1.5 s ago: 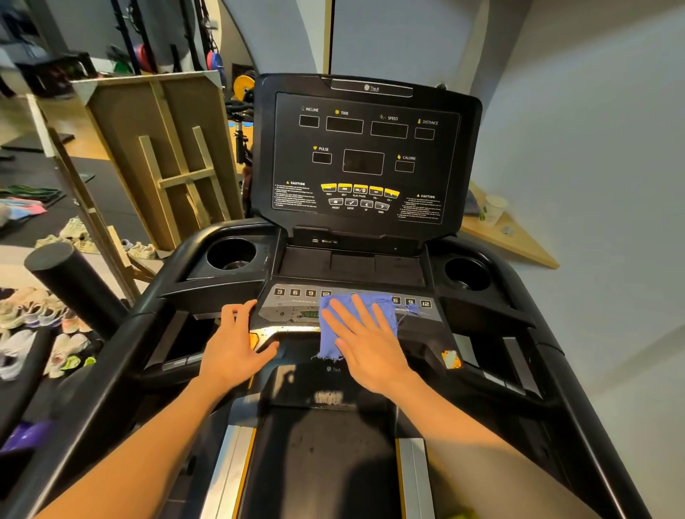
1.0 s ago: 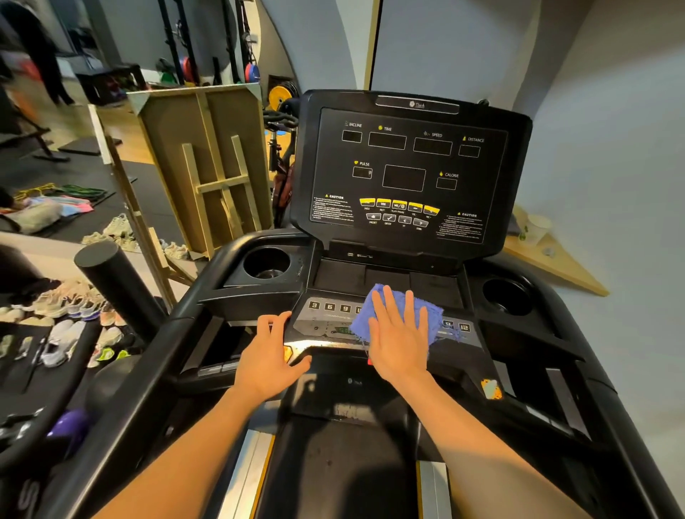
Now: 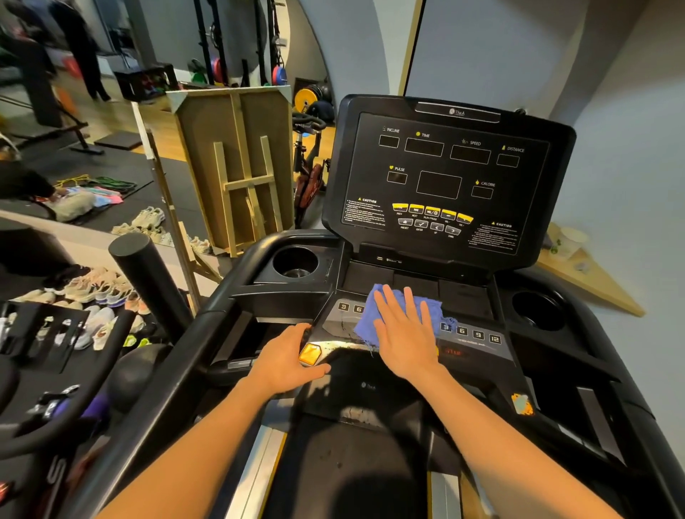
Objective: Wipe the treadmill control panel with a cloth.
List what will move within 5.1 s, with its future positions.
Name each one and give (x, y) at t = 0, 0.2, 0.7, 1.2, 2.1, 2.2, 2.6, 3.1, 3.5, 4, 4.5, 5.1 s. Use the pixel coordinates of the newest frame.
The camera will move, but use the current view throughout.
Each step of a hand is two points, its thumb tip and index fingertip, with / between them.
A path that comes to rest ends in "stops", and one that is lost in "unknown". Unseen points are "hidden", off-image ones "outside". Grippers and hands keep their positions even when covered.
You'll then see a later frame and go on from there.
blue cloth: (397, 319) (364, 313) (341, 342) (406, 359) (483, 343) (482, 339) (415, 320) (343, 332) (335, 347) (379, 348) (434, 358) (426, 331)
right hand: (376, 316)/(379, 288) (341, 317)/(343, 285) (325, 363)/(307, 338) (395, 384)/(388, 346) (470, 346)/(486, 320) (460, 336)/(481, 313) (380, 321)/(402, 293) (312, 353)/(318, 318) (317, 374)/(309, 342) (363, 382)/(355, 343) (417, 383)/(421, 344) (401, 348)/(404, 307)

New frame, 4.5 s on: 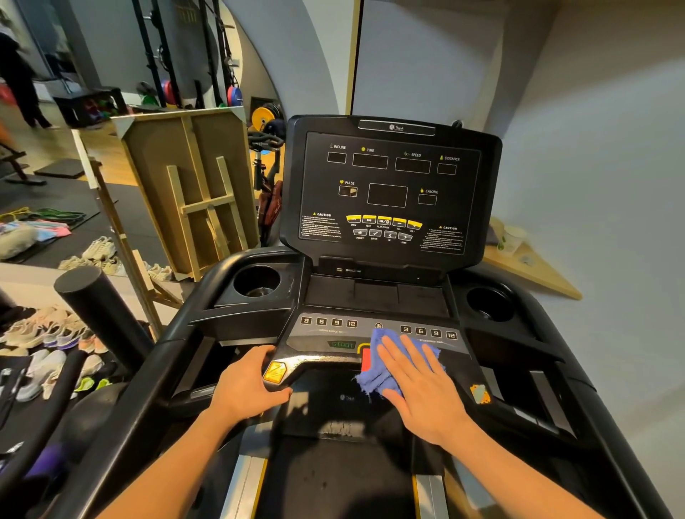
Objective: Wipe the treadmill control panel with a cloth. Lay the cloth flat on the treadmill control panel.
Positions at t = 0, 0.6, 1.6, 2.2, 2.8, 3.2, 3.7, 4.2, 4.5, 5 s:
blue cloth: (396, 361) (386, 336) (383, 342) (385, 319) (380, 282) (378, 286) stops
left hand: (291, 389)/(272, 346) (293, 392)/(273, 348) (369, 313)/(368, 306) (368, 291)/(366, 291) (361, 263)/(362, 261) (356, 274)/(360, 259) (358, 299)/(359, 298) (361, 289)/(368, 285) (362, 295)/(369, 284) (365, 300)/(364, 305)
right hand: (383, 387)/(384, 349) (364, 355)/(364, 315) (405, 323)/(406, 311) (412, 299)/(407, 293) (402, 268)/(398, 265) (394, 271)/(393, 264) (401, 300)/(396, 304) (395, 289)/(388, 285) (392, 296)/(387, 287) (401, 303)/(388, 306)

